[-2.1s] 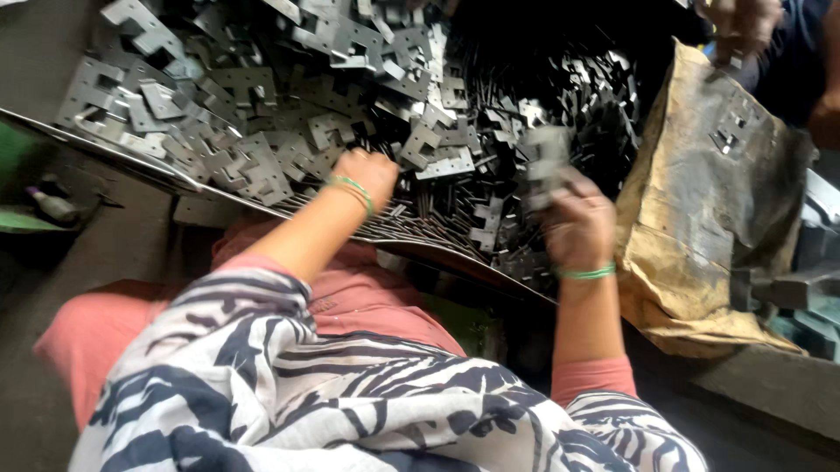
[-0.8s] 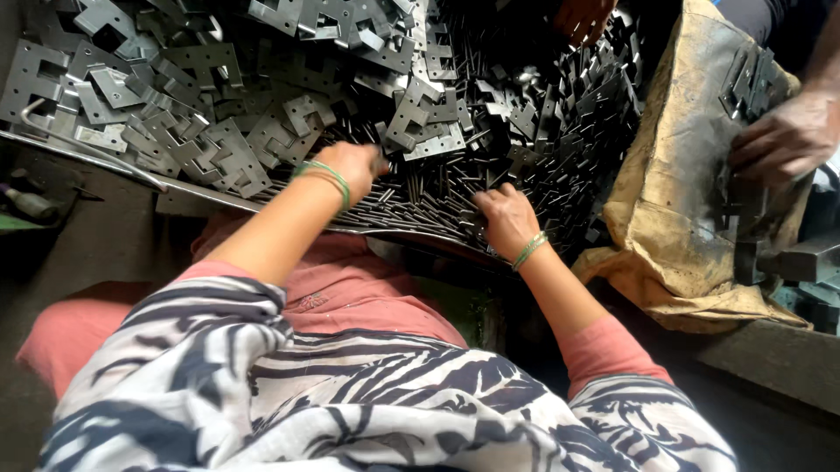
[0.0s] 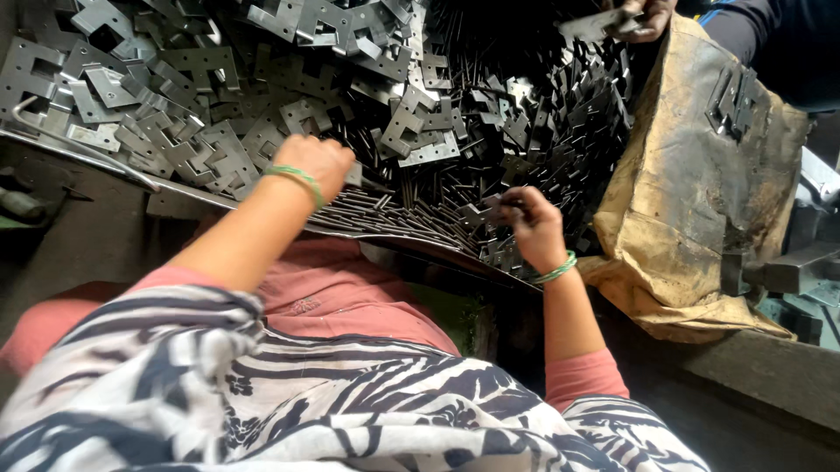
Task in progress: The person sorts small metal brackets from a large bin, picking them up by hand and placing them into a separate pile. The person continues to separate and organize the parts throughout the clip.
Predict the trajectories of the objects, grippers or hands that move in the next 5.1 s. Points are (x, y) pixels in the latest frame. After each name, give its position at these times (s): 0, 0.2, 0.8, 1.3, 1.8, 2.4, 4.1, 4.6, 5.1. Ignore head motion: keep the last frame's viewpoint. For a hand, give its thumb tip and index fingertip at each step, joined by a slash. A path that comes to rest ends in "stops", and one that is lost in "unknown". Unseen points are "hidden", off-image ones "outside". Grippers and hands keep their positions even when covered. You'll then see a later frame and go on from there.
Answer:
silver notched bracket: (350, 173) (311, 122) (406, 210) (758, 191) (693, 197) (693, 197) hidden hidden hidden
dark notched bracket: (491, 212) (509, 194) (414, 215) (760, 194) (696, 200) (696, 200) hidden hidden hidden
left hand: (336, 173)/(339, 167) (331, 132)/(332, 127) (387, 166)/(417, 173) (282, 128)/(254, 80) (273, 138)/(255, 112) (274, 137)/(263, 123) unknown
right hand: (506, 211)/(503, 198) (539, 182)/(543, 164) (419, 228)/(415, 171) (712, 208)/(737, 180) (405, 192)/(381, 179) (401, 174)/(393, 166) unknown

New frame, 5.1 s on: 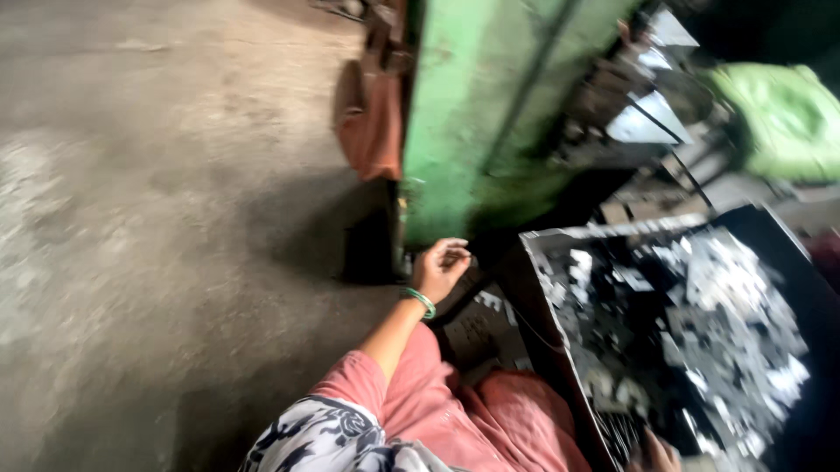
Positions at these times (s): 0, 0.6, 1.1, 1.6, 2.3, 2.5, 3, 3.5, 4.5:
silver notched bracket: hidden hidden hidden hidden (701, 368) (677, 418) (604, 395) (611, 408) outside
left hand: (467, 264)/(464, 249) (581, 379)/(603, 370) (581, 422)/(590, 406) (597, 419)/(575, 414) (637, 341)/(651, 346) (622, 407)/(627, 412) (573, 427)/(576, 422) (577, 444)/(578, 439) outside
right hand: (622, 464)/(632, 425) outside (642, 469)/(702, 459) (616, 465)/(632, 461) outside outside outside outside outside

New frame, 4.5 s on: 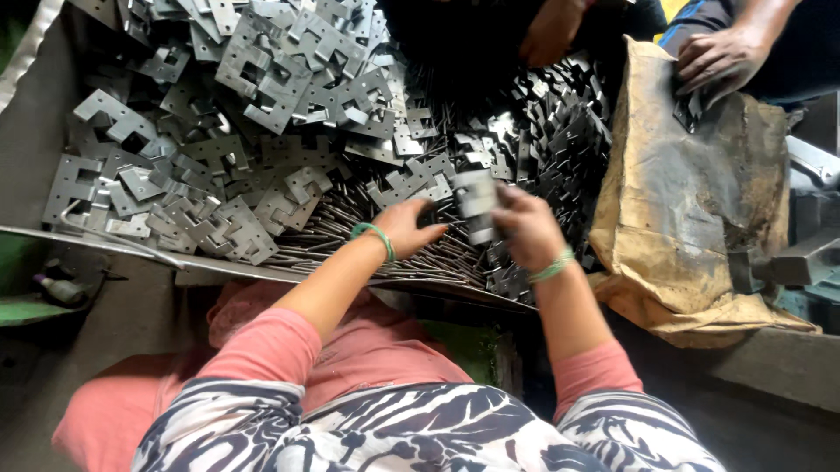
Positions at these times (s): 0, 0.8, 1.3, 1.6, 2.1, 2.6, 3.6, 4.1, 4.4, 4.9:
silver notched bracket: (475, 206) (668, 184) (668, 184) (668, 184) (668, 184) hidden hidden hidden hidden hidden
dark notched bracket: (479, 210) (670, 186) (670, 186) (670, 186) (670, 186) hidden hidden hidden hidden hidden
silver notched bracket: hidden (311, 179) (284, 171) (255, 168) (364, 237) (377, 230) (414, 211) (691, 174) (665, 185) (665, 185)
flat notched bracket: hidden hidden (471, 147) (449, 196) (458, 222) (460, 223) (422, 216) (693, 177) (667, 187) (667, 187)
left hand: (435, 225)/(423, 204) (362, 214)/(357, 207) (271, 170)/(260, 152) (305, 199)/(306, 156) (356, 233)/(354, 234) (377, 221)/(374, 210) (416, 223)/(400, 211) (300, 209)/(303, 205) (302, 233)/(310, 223) (358, 242)/(356, 228)
right hand: (496, 211)/(490, 176) (492, 178)/(498, 149) (479, 172)/(480, 168) (492, 192)/(484, 200) (471, 234)/(475, 208) (471, 226)/(467, 213) (457, 230)/(451, 201) (680, 202)/(707, 166) (516, 175)/(519, 151) (476, 190)/(469, 174)

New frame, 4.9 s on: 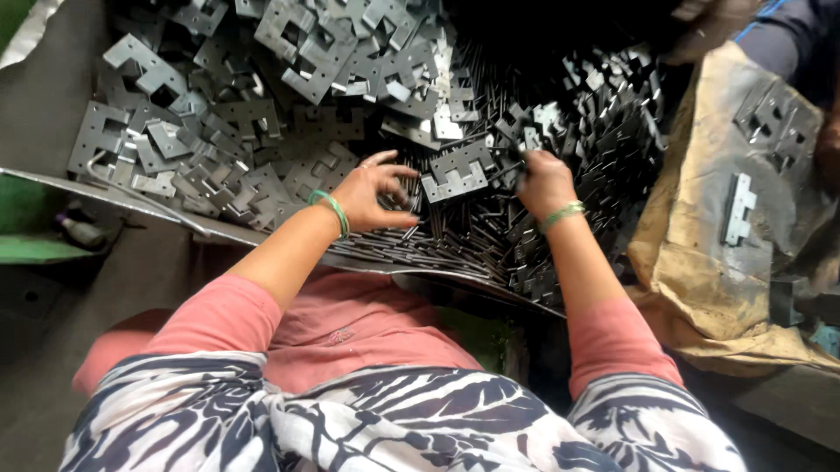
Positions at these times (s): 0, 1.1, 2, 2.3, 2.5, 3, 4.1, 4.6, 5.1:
silver notched bracket: (391, 194) (421, 195) (624, 129) (731, 147) (747, 166) (747, 204) (747, 204) (747, 204) hidden
dark notched bracket: (529, 144) (520, 201) (624, 133) (731, 151) (748, 171) (749, 206) (749, 206) (749, 206) hidden
silver notched bracket: hidden (325, 209) (316, 249) (340, 191) (361, 175) (391, 183) hidden (373, 187) (464, 185)
dark notched bracket: hidden hidden hidden hidden hidden hidden (502, 167) (505, 191) (468, 189)
left hand: (402, 222)/(400, 206) (439, 174)/(451, 170) (299, 251)/(301, 226) (330, 205)/(326, 178) (351, 166)/(351, 145) (390, 195)/(385, 188) (375, 231)/(380, 226) (395, 171)/(405, 160) (418, 190)/(411, 170)
right hand: (525, 178)/(520, 159) (518, 211)/(521, 191) (600, 194)/(614, 152) (704, 187)/(749, 143) (675, 156)/(703, 118) (485, 162)/(477, 141) (518, 167)/(514, 149) (503, 203)/(494, 163) (490, 198)/(491, 160)

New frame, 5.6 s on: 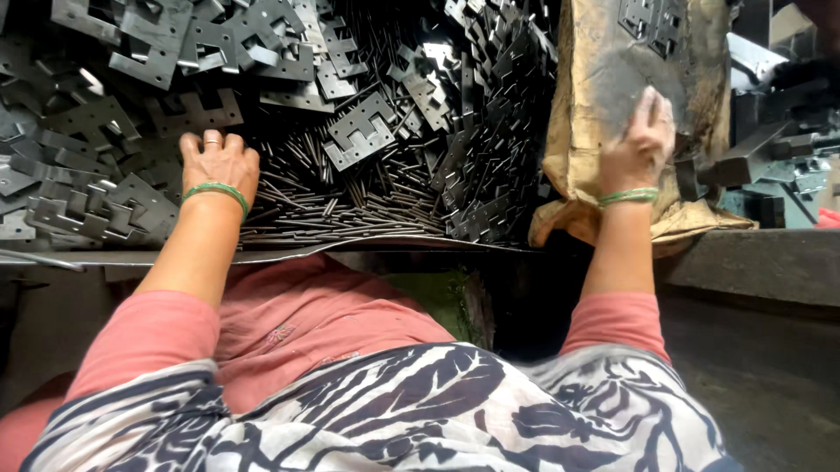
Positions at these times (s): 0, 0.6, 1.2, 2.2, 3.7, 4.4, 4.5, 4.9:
silver notched bracket: hidden (210, 155) (251, 182) (282, 183) (629, 104) (629, 118) hidden hidden
dark notched bracket: hidden (461, 213) (438, 138) (452, 158) (632, 106) (631, 120) hidden hidden
silver notched bracket: hidden hidden hidden hidden hidden (207, 201) (174, 184) (227, 183)
dark notched bracket: hidden hidden hidden hidden hidden (403, 137) (416, 133) (357, 109)
left hand: (239, 173)/(244, 165) (164, 117)/(178, 97) (298, 195)/(295, 193) (300, 173)/(311, 147) (210, 195)/(160, 158) (207, 172)/(212, 169) (162, 161)/(178, 161) (258, 185)/(250, 149)
right hand: (622, 127)/(641, 96) (488, 214)/(471, 206) (457, 147)/(459, 124) (472, 145)/(480, 118) (621, 114)/(640, 89) (415, 153)/(413, 130) (427, 137)/(427, 124) (371, 129)/(368, 93)

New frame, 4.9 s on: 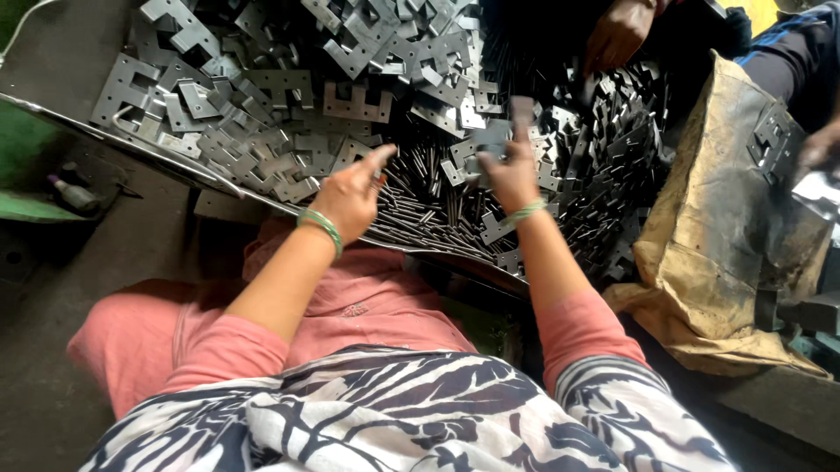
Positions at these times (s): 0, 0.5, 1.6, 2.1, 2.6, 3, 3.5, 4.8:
silver notched bracket: (377, 168) (369, 180) (404, 230) (666, 169) (768, 241) (768, 241) (768, 241) hidden
dark notched bracket: (496, 139) hidden (413, 237) (669, 174) (770, 245) (770, 245) (770, 245) hidden
silver notched bracket: hidden hidden hidden hidden (328, 167) (356, 184) (365, 188) (290, 166)
dark notched bracket: hidden hidden hidden hidden hidden (544, 148) (603, 159) (502, 123)
left hand: (378, 174)/(386, 141) (381, 179)/(376, 153) (385, 176)/(420, 187) (327, 168)/(290, 137) (323, 175)/(323, 147) (367, 194)/(359, 187) (375, 193)/(363, 184) (313, 165)/(313, 126)
right hand: (484, 157)/(492, 125) (438, 177)/(437, 160) (447, 249)/(414, 229) (663, 188)/(680, 168) (686, 189)/(685, 164) (542, 181)/(546, 158) (601, 150)/(615, 139) (513, 152)/(500, 131)

